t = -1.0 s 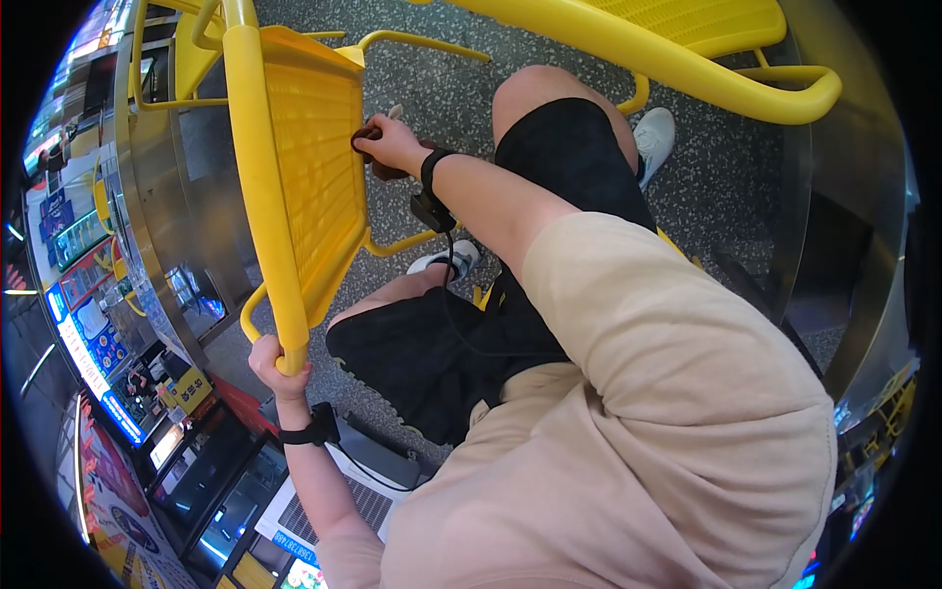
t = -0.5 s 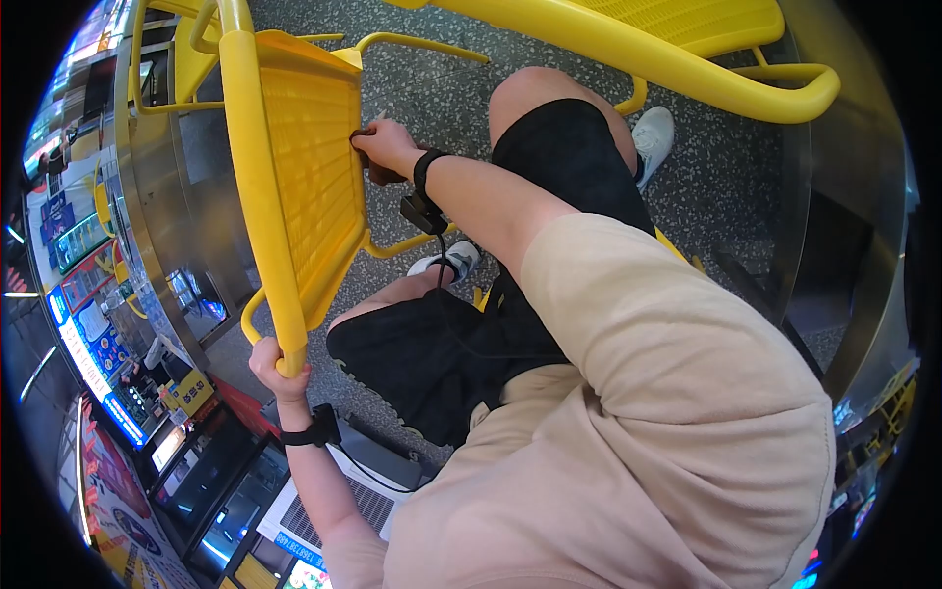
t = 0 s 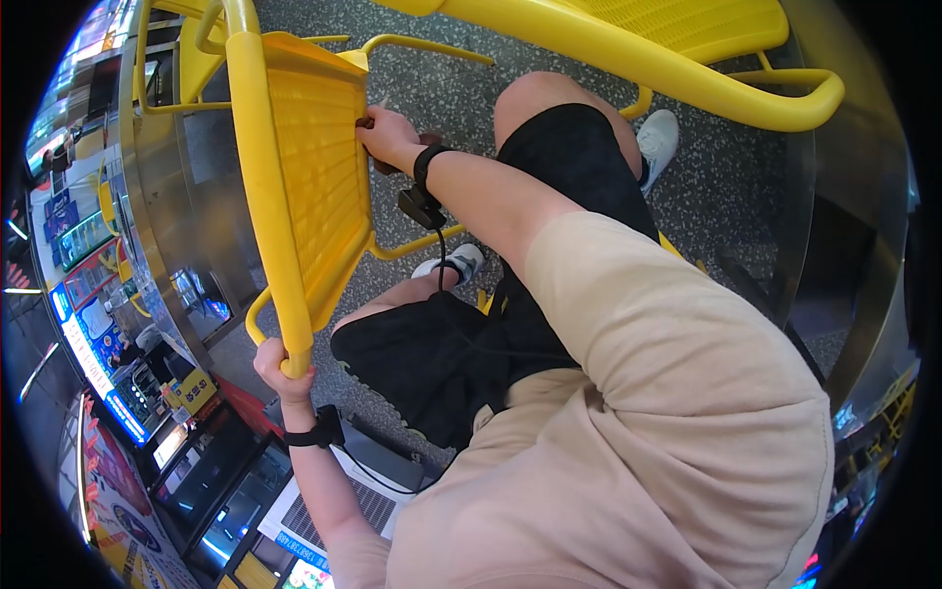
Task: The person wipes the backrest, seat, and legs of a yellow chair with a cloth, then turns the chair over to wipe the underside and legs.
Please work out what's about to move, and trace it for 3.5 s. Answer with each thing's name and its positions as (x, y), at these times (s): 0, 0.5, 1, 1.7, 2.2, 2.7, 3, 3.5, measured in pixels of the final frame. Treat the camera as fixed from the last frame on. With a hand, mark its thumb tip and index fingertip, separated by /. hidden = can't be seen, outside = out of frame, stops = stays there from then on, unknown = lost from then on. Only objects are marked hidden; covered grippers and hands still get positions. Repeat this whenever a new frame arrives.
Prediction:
yellow chair: (312, 191) (308, 191) (309, 189) (309, 182) (308, 186) (289, 178) (252, 234) (229, 277)
dark brown cloth: (381, 159) (381, 161) (382, 164) (378, 165) (390, 172) (420, 187) (425, 176) (437, 151)
right hand: (358, 131)/(361, 124) (359, 144)/(362, 136) (357, 144)/(359, 133) (355, 140)/(361, 135) (363, 155)/(363, 152) (374, 158)/(378, 147) (399, 100)/(394, 99) (393, 77)/(384, 87)

